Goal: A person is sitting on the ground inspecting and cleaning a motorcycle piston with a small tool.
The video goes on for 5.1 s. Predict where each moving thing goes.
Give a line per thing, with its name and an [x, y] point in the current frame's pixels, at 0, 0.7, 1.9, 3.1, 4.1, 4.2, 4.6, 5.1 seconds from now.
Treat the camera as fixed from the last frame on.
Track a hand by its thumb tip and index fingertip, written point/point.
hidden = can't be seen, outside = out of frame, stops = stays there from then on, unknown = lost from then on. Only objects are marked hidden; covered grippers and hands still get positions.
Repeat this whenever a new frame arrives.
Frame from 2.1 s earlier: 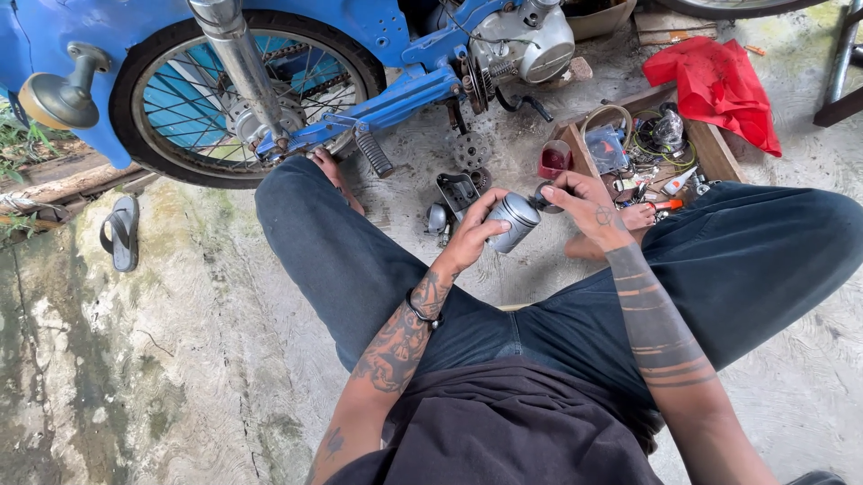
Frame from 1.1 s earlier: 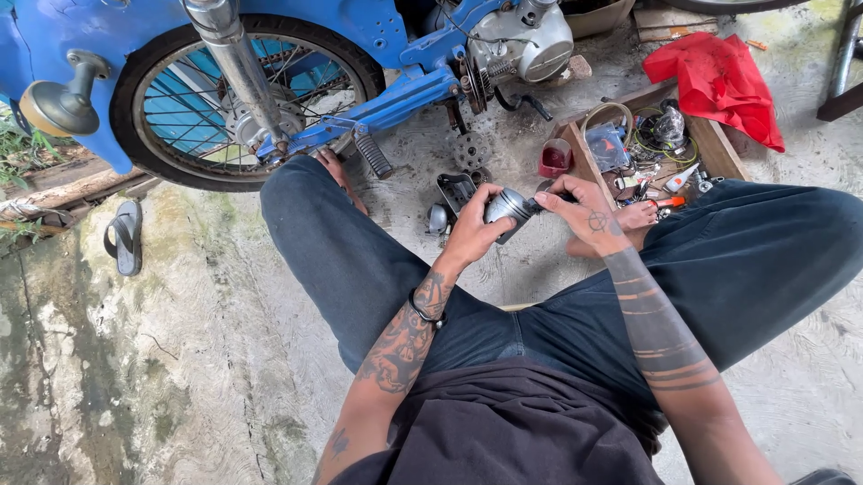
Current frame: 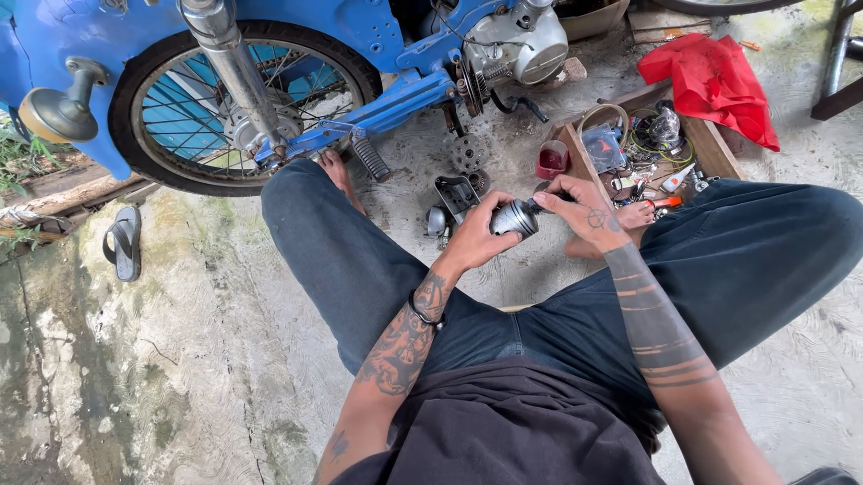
silver motorcycle piston: [514, 220] [513, 222] [512, 217] [509, 206] [511, 210] [512, 213] [509, 212] [494, 194]
left hand: [518, 240]/[515, 205] [521, 246]/[518, 205] [519, 244]/[513, 194] [517, 231]/[502, 184] [525, 236]/[508, 190] [525, 238]/[511, 192] [521, 232]/[507, 195] [508, 211]/[487, 172]

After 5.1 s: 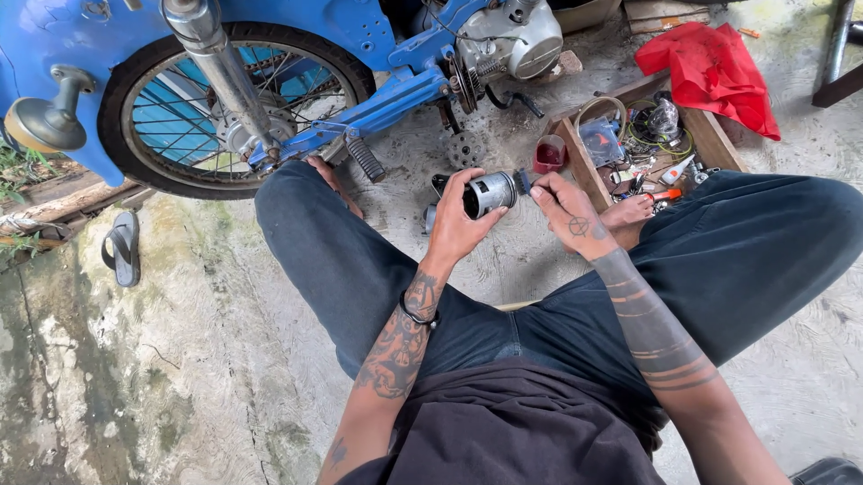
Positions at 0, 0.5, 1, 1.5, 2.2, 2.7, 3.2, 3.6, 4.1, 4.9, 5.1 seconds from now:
silver motorcycle piston: [489, 194] [494, 201] [483, 197] [465, 179] [489, 196] [491, 200] [491, 202] [492, 204] [489, 209] [491, 202] [488, 200]
small blue-handled brush: [538, 190] [537, 198] [527, 207] [537, 194] [537, 200] [546, 186] [543, 198] [544, 192] [544, 197] [536, 208] [535, 208]
left hand: [503, 211]/[481, 172] [509, 220]/[489, 177] [506, 207]/[475, 181] [450, 173]/[446, 179] [498, 198]/[486, 186] [492, 199]/[489, 192] [507, 213]/[482, 188] [496, 205]/[488, 190] [482, 208]/[498, 193] [514, 218]/[479, 187] [513, 223]/[472, 186]
right hand: [536, 188]/[535, 196] [530, 197]/[534, 198] [522, 207]/[528, 207] [529, 195]/[530, 188] [523, 192]/[525, 186] [527, 191]/[528, 178] [523, 198]/[523, 188] [526, 193]/[526, 182] [525, 199]/[525, 187] [516, 205]/[519, 198] [518, 203]/[519, 197]

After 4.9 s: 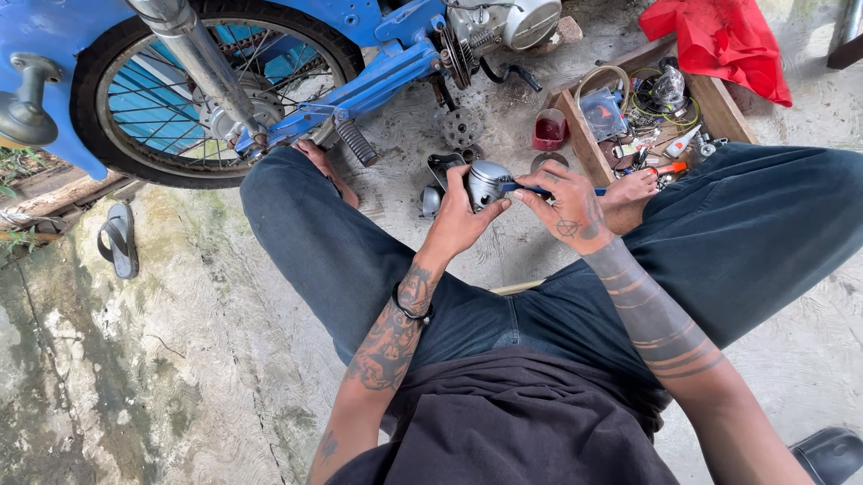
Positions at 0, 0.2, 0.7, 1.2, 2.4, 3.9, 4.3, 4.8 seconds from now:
small blue-handled brush: [535, 190] [534, 190] [525, 196] [539, 174] [541, 196] [524, 208] [529, 205] [530, 201]
left hand: [512, 202]/[475, 169] [512, 207]/[468, 168] [501, 203]/[472, 168] [480, 184]/[473, 172] [473, 188]/[485, 153] [493, 193]/[484, 156] stops
right hand: [515, 188]/[518, 180] [516, 186]/[517, 179] [507, 193]/[510, 186] [521, 173]/[524, 163] [534, 169]/[530, 177] [519, 186]/[515, 188] [519, 180]/[517, 182] [521, 176]/[519, 177]

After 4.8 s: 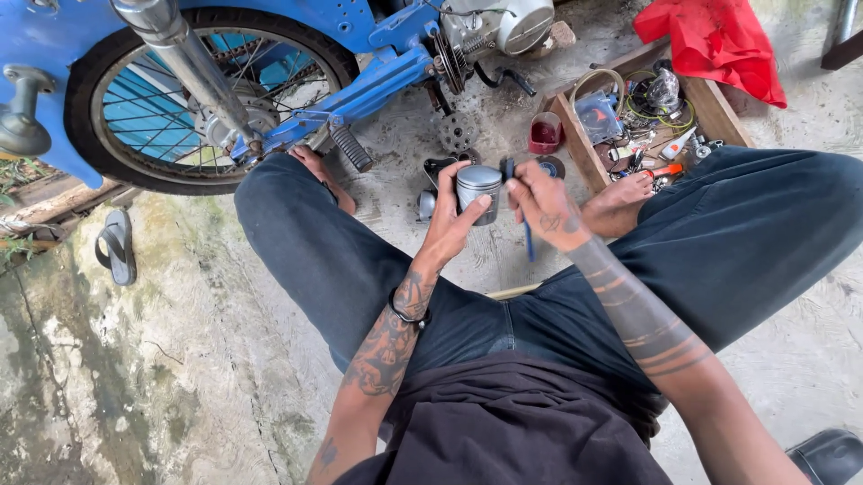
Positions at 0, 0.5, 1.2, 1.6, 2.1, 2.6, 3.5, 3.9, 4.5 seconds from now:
silver motorcycle piston: [479, 193] [477, 200] [481, 197] [479, 197] [468, 196] [477, 194] [469, 197] [483, 210] [479, 205]
small blue-handled brush: [520, 209] [533, 206] [516, 214] [518, 218] [524, 208] [517, 187] [539, 168] [537, 184] [529, 195]
left hand: [488, 198]/[470, 162] [467, 192]/[484, 167] [478, 197]/[477, 163] [475, 194]/[476, 160] [453, 187]/[469, 161] [479, 197]/[467, 153] [450, 190]/[468, 153] [469, 200]/[481, 163] [468, 195]/[480, 163]
right hand: [512, 184]/[510, 186] [531, 171]/[523, 172] [511, 190]/[507, 192] [510, 191]/[506, 201] [519, 186]/[512, 187] [513, 189]/[509, 185] [531, 167]/[529, 161] [502, 198]/[511, 183] [508, 192]/[509, 184]

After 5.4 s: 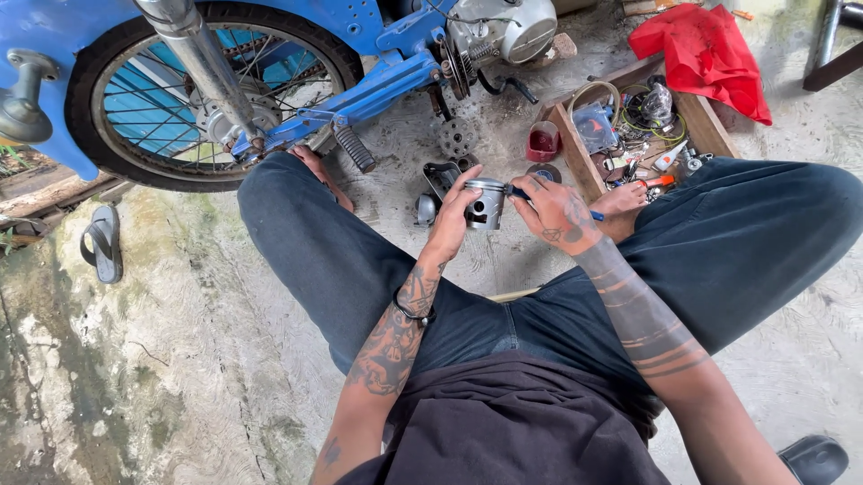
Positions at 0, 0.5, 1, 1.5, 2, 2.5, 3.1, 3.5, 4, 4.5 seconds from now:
small blue-handled brush: [535, 198] [525, 196] [535, 199] [549, 205] [548, 207] [539, 205] [547, 206] [547, 208] [555, 194] [536, 189]
left hand: [480, 195]/[485, 166] [477, 192]/[486, 165] [483, 196]/[490, 168] [487, 201]/[486, 164] [491, 202]/[484, 162] [482, 192]/[484, 160] [487, 200]/[493, 167] [494, 205]/[490, 166] [461, 189]/[470, 165] [481, 193]/[485, 167]

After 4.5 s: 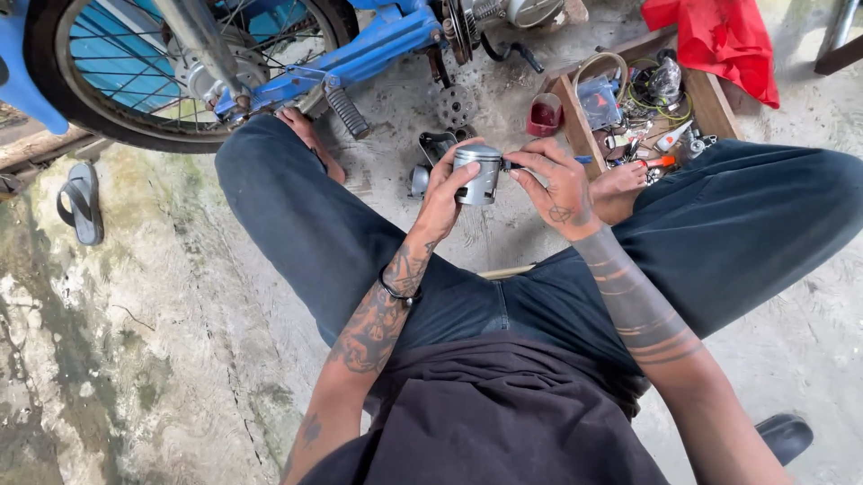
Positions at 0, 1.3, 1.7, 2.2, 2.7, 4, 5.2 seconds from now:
small blue-handled brush: [537, 164] [571, 147] [539, 166] [536, 160] [535, 158] [526, 165] [532, 189]
right hand: [512, 165]/[507, 154] [542, 140]/[543, 123] [520, 160]/[515, 149] [517, 158]/[511, 147] [515, 158]/[511, 146] [502, 165]/[500, 152] [521, 156]/[516, 142]

